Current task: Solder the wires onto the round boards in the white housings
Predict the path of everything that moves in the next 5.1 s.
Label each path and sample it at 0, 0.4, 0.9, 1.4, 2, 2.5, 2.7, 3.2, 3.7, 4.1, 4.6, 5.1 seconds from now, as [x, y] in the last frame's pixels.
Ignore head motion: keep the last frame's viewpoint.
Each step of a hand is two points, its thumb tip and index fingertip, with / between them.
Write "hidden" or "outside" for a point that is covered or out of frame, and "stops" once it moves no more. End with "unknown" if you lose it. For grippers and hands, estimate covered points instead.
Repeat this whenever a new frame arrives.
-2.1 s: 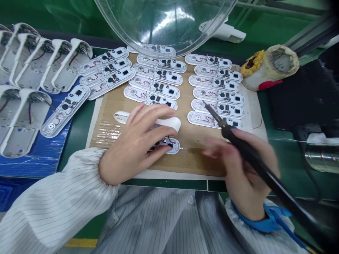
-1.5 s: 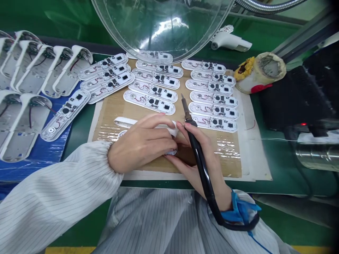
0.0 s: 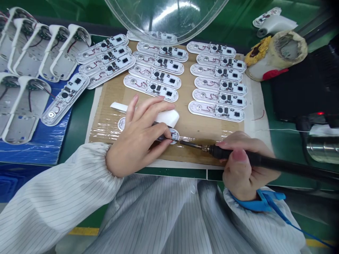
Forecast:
black soldering iron: [252, 159] [260, 157] [271, 155] outside [295, 146] [260, 156] [262, 155] [256, 155] [250, 157] [267, 156] [285, 163] [257, 161]
left hand: [167, 136]/[166, 141] [167, 136]/[167, 141] [167, 134]/[168, 141] [165, 130]/[176, 134] [168, 133]/[172, 135] [167, 129]/[169, 134] [169, 131]/[168, 135] [167, 129]/[167, 135] [169, 129]/[167, 134] [170, 129]/[170, 133] [161, 135]/[174, 135] [166, 133]/[168, 137]
right hand: [230, 147]/[220, 146] [243, 144]/[229, 147] [257, 144]/[242, 145] outside [302, 134]/[255, 133] [237, 142]/[220, 145] [239, 142]/[220, 144] [229, 141]/[218, 143] [231, 144]/[216, 145] [265, 142]/[235, 144] [266, 145]/[234, 146] [231, 148]/[219, 148]

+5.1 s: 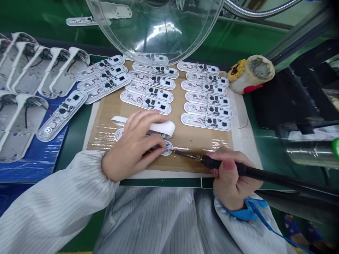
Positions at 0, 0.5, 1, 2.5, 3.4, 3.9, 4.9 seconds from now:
black soldering iron: [241, 169] [251, 172] [237, 143] hidden [204, 159] [215, 160] [249, 165]
white plastic housing with wires: [145, 125] [145, 126] [116, 114] hidden hidden [269, 23] [269, 23]
white oval plate with circuit board: [144, 143] [144, 143] [123, 139] [254, 34] stops
white plastic housing with wires: [19, 129] [19, 129] hidden [162, 166] [148, 128] [145, 131] [144, 132]
white oval plate with circuit board: [206, 122] [206, 122] [204, 123] [211, 129] [155, 154] [150, 146] [151, 147]
left hand: [161, 145]/[163, 148] [162, 145]/[163, 149] [102, 97]/[110, 106] [139, 164]/[158, 161] [163, 132]/[171, 136] [166, 142]/[170, 147] [169, 140]/[168, 144]
right hand: [218, 157]/[209, 158] [243, 161]/[223, 159] [214, 131]/[216, 116] unknown

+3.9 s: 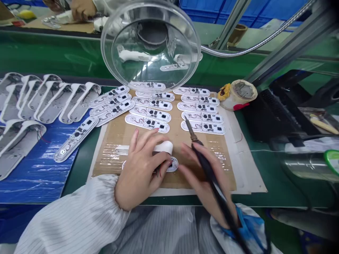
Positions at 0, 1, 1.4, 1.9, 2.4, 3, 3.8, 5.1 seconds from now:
black soldering iron: [211, 176] [240, 181] [240, 179] [238, 177] [238, 182] [276, 129] [212, 176] [239, 178]
white oval plate with circuit board: [151, 165] [152, 165] [152, 164] [153, 164] [152, 164] [149, 165] [146, 160] [148, 161]
left hand: [166, 159]/[170, 164] [168, 158]/[168, 161] [169, 156]/[170, 160] [169, 155]/[170, 161] [169, 155]/[170, 161] [156, 167]/[165, 170] [163, 162]/[166, 166] [165, 163]/[165, 168]
right hand: [184, 167]/[192, 145] [228, 168]/[214, 168] [230, 166]/[214, 167] [224, 164]/[211, 167] [224, 170]/[213, 171] [251, 120]/[255, 105] [182, 170]/[195, 145] [236, 171]/[223, 174]

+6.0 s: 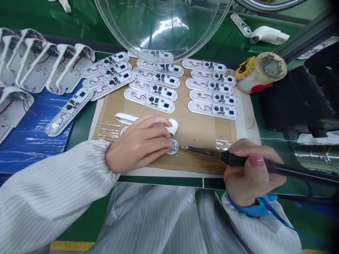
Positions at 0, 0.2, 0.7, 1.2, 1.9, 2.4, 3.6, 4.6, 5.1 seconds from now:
black soldering iron: [260, 164] [255, 162] [250, 161] [247, 163] [251, 165] [247, 162] [250, 158] hidden hidden
white plastic housing with wires: [148, 123] [148, 124] [148, 123] [147, 124] [148, 123] [148, 124] [148, 124] outside hidden
white oval plate with circuit board: [150, 140] [150, 140] [150, 140] [149, 140] [149, 140] [148, 140] [147, 141] outside hidden
white plastic housing with wires: [75, 68] [75, 68] [75, 68] [75, 68] [75, 68] [75, 68] [75, 68] [75, 68] [80, 83]
left hand: [169, 148]/[172, 149] [166, 144]/[169, 147] [167, 142]/[171, 147] [168, 142]/[170, 147] [168, 142]/[168, 147] [168, 141]/[170, 145] [167, 141]/[165, 150] outside [102, 53]/[100, 48]
right hand: [247, 153]/[232, 156] [241, 151]/[227, 155] [235, 150]/[221, 154] [229, 150]/[216, 153] [243, 155]/[227, 156] [235, 150]/[218, 151] [246, 147]/[229, 150] unknown

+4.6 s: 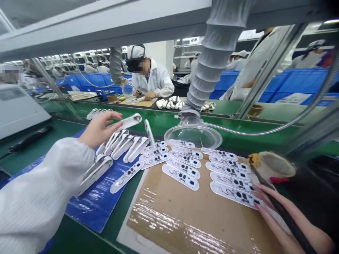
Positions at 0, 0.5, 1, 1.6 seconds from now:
black soldering iron: hidden hidden [256, 232] outside
white plastic housing with wires: [138, 149] [143, 161] [153, 185] outside
left hand: [126, 128]/[124, 127] [154, 141]/[153, 138] [144, 160]/[145, 160] [193, 236]/[194, 239]

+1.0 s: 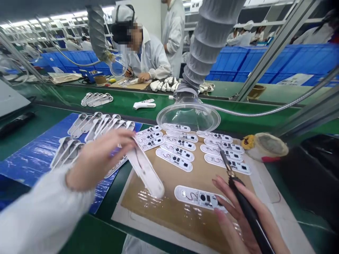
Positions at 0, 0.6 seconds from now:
black soldering iron: [246, 208] [235, 240]
white plastic housing with wires: [145, 168] [192, 228]
left hand: [133, 144]/[134, 143] [184, 213]/[185, 215]
right hand: [211, 214]/[223, 181] [205, 228]/[206, 195]

